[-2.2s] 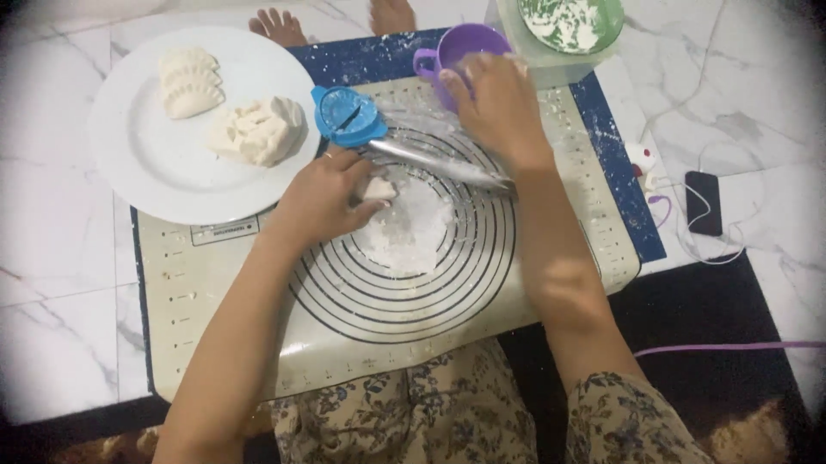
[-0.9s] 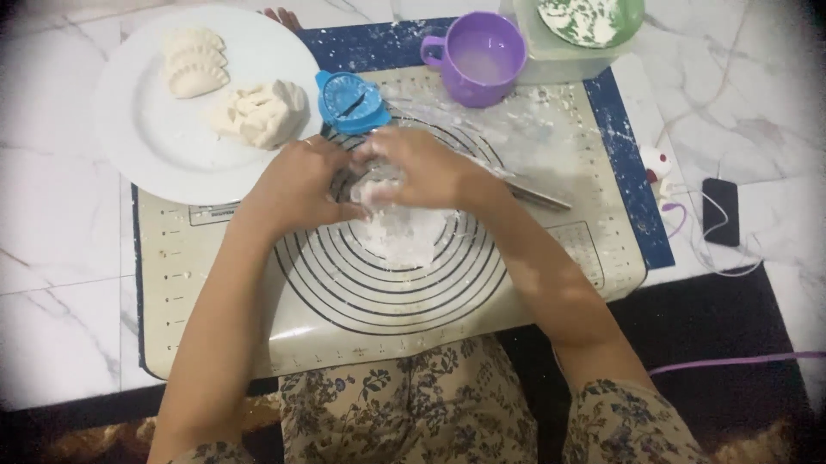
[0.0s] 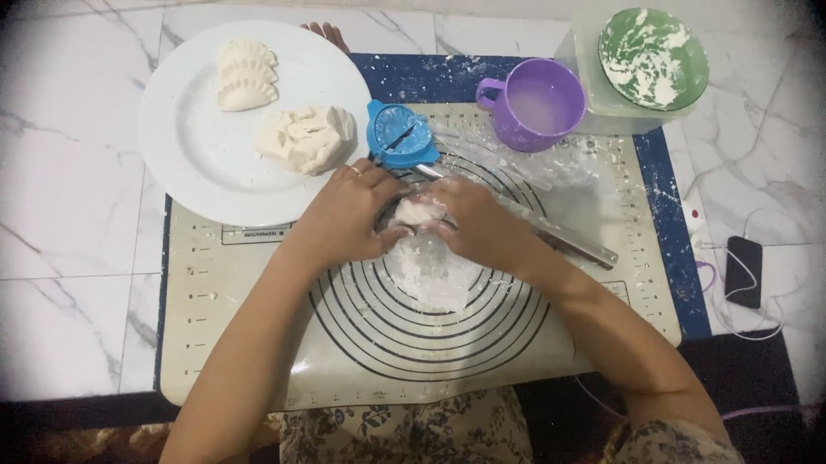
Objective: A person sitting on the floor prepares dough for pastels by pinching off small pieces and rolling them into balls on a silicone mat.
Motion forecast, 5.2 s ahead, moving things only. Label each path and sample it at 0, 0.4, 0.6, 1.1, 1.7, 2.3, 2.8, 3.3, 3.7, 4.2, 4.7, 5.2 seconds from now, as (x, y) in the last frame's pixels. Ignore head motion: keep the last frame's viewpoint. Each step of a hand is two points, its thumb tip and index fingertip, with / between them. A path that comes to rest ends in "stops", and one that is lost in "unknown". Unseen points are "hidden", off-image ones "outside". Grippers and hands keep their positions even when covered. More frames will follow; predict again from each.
left hand: (405, 232)/(405, 190) (400, 220)/(401, 193) (406, 208)/(400, 190) (398, 200)/(398, 195) (411, 215)/(406, 189) (414, 235)/(412, 160) (407, 232)/(407, 158) (403, 216)/(403, 156) (400, 215)/(402, 158) (396, 214)/(401, 160) (407, 213)/(399, 162) (406, 229)/(398, 189)
right hand: (423, 227)/(419, 201) (414, 216)/(415, 198) (415, 206)/(412, 192) (418, 202)/(412, 190) (447, 230)/(436, 193) (428, 225)/(424, 198) (420, 219)/(429, 201) (416, 205)/(413, 196) (430, 201)/(410, 186) (425, 202)/(410, 184) (432, 212)/(408, 198) (418, 226)/(416, 195)

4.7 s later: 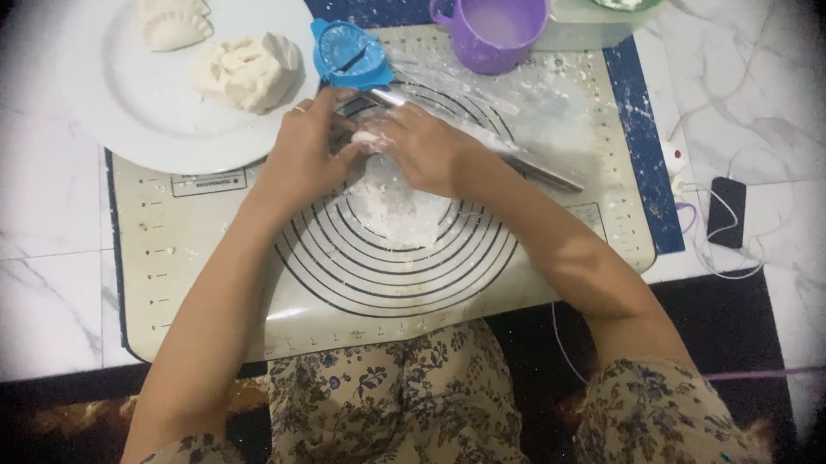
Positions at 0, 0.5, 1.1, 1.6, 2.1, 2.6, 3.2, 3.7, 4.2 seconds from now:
small piece of white dough: (366, 138) (373, 145) (370, 134) (370, 135) (365, 133) (379, 137) (372, 150) (374, 139) (369, 115)
left hand: (366, 150)/(352, 94) (367, 168)/(356, 127) (360, 144)/(356, 132) (359, 143)/(355, 141) (360, 146)/(354, 138) (359, 141)/(353, 134) (370, 170)/(364, 137) (363, 150)/(363, 144) (361, 124)/(357, 115)
right hand: (393, 149)/(367, 136) (379, 164)/(375, 132) (371, 139)/(368, 125) (379, 139)/(378, 132) (366, 117)/(374, 125) (411, 154)/(387, 123) (382, 171)/(370, 132) (374, 143)/(369, 121) (371, 124)/(363, 101)

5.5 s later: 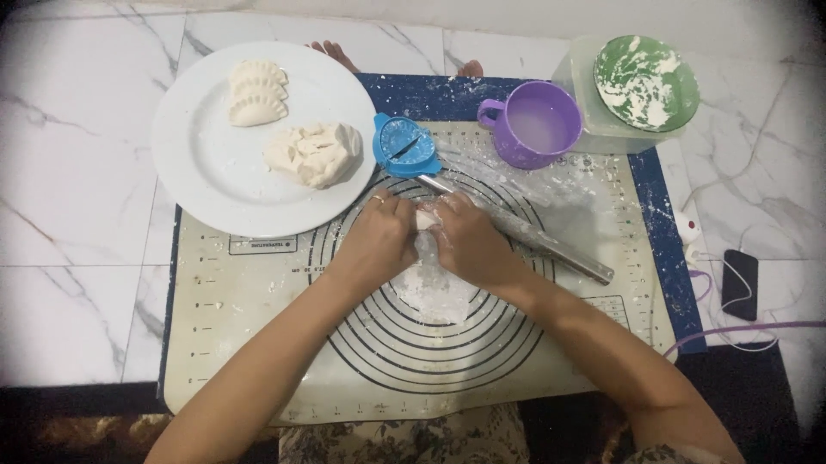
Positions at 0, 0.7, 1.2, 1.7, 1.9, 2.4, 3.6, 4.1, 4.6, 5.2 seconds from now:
small piece of white dough: (425, 219) (428, 221) (424, 217) (422, 220) (425, 214) (439, 200) (430, 216) stops
left hand: (413, 224)/(411, 213) (411, 229)/(411, 211) (406, 220)/(403, 209) (406, 235)/(407, 217) (408, 226)/(408, 215) (419, 208)/(414, 190) (423, 235)/(417, 208) (415, 217)/(414, 216) (422, 215)/(416, 213) (418, 213)/(412, 198)
right hand: (430, 224)/(429, 211) (451, 234)/(435, 212) (437, 234)/(436, 207) (424, 236)/(423, 209) (421, 224)/(423, 203) (432, 207)/(437, 194) (430, 233)/(427, 205) (429, 217)/(426, 200) (432, 221)/(432, 205) (444, 235)/(435, 199)

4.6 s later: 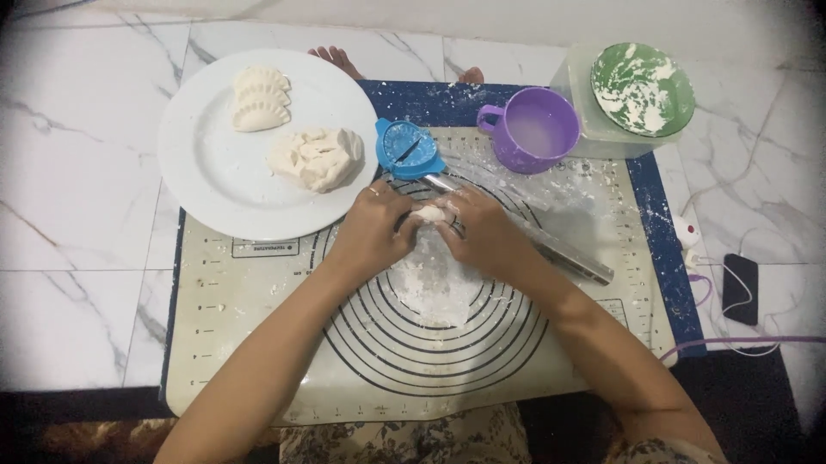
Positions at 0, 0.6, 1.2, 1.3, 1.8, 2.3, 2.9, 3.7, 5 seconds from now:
left hand: (423, 215)/(416, 213) (419, 214)/(412, 199) (393, 212)/(405, 190) (394, 211)/(406, 189) (394, 213)/(402, 198) (392, 211)/(404, 195) (407, 225)/(416, 197) (410, 226)/(411, 178) (351, 159)/(337, 136)
right hand: (433, 222)/(432, 206) (444, 235)/(435, 200) (435, 222)/(424, 205) (438, 224)/(427, 207) (442, 230)/(437, 201) (443, 226)/(434, 209) (441, 229)/(436, 210) (436, 238)/(432, 204) (428, 219)/(423, 205)

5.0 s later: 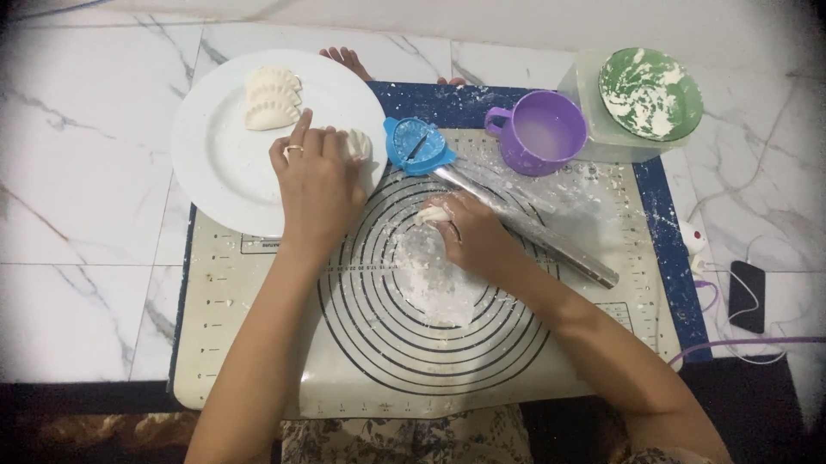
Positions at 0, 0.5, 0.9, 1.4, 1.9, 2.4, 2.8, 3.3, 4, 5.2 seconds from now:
left hand: (359, 160)/(345, 136) (350, 149)/(340, 137) (349, 166)/(338, 138) (325, 133)/(325, 114) (443, 215)/(435, 188) (416, 238)/(409, 174) (417, 208)/(423, 188) (414, 221)/(416, 190) (422, 216)/(423, 202) (419, 216)/(417, 209)
right hand: (434, 220)/(429, 206) (435, 223)/(431, 209) (436, 224)/(434, 212) (434, 227)/(430, 212) (455, 235)/(444, 181) (441, 226)/(436, 189) (434, 231)/(422, 183) (436, 227)/(438, 196) (432, 217)/(438, 198) (437, 224)/(438, 204)

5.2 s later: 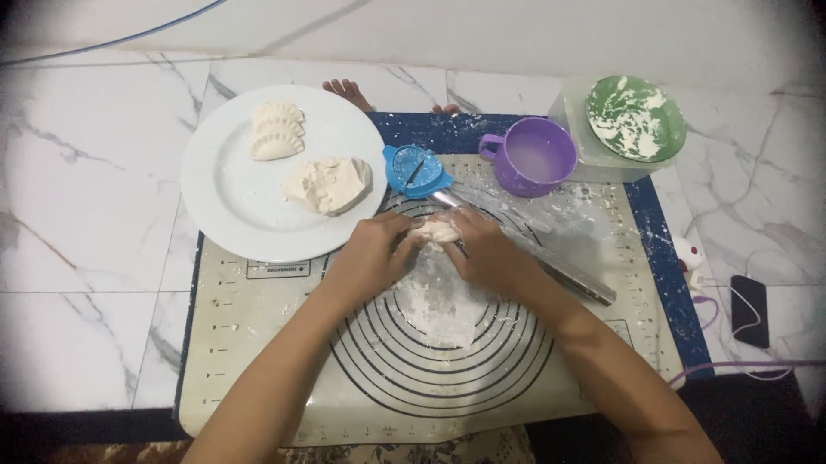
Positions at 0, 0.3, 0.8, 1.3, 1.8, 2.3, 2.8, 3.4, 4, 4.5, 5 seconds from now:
small piece of white dough: (438, 231) (433, 238) (435, 243) (434, 246) (432, 243) (432, 244) (433, 244) (426, 242) (436, 243) (429, 253) (423, 252)
left hand: (421, 235)/(419, 229) (427, 249)/(425, 213) (426, 266)/(420, 215) (420, 266)/(421, 227) (420, 259)/(423, 231) (421, 258)/(424, 230) (424, 251)/(422, 235) (419, 250)/(418, 240) (419, 246)/(418, 221) (428, 281)/(422, 230) (429, 289)/(411, 236)
right hand: (440, 242)/(440, 222) (453, 243)/(445, 239) (449, 243)/(440, 228) (441, 263)/(442, 235) (431, 258)/(439, 234) (433, 258)/(440, 235) (435, 249)/(438, 240) (435, 242)/(434, 235) (453, 269)/(451, 232) (444, 289)/(440, 226) (426, 278)/(424, 228)

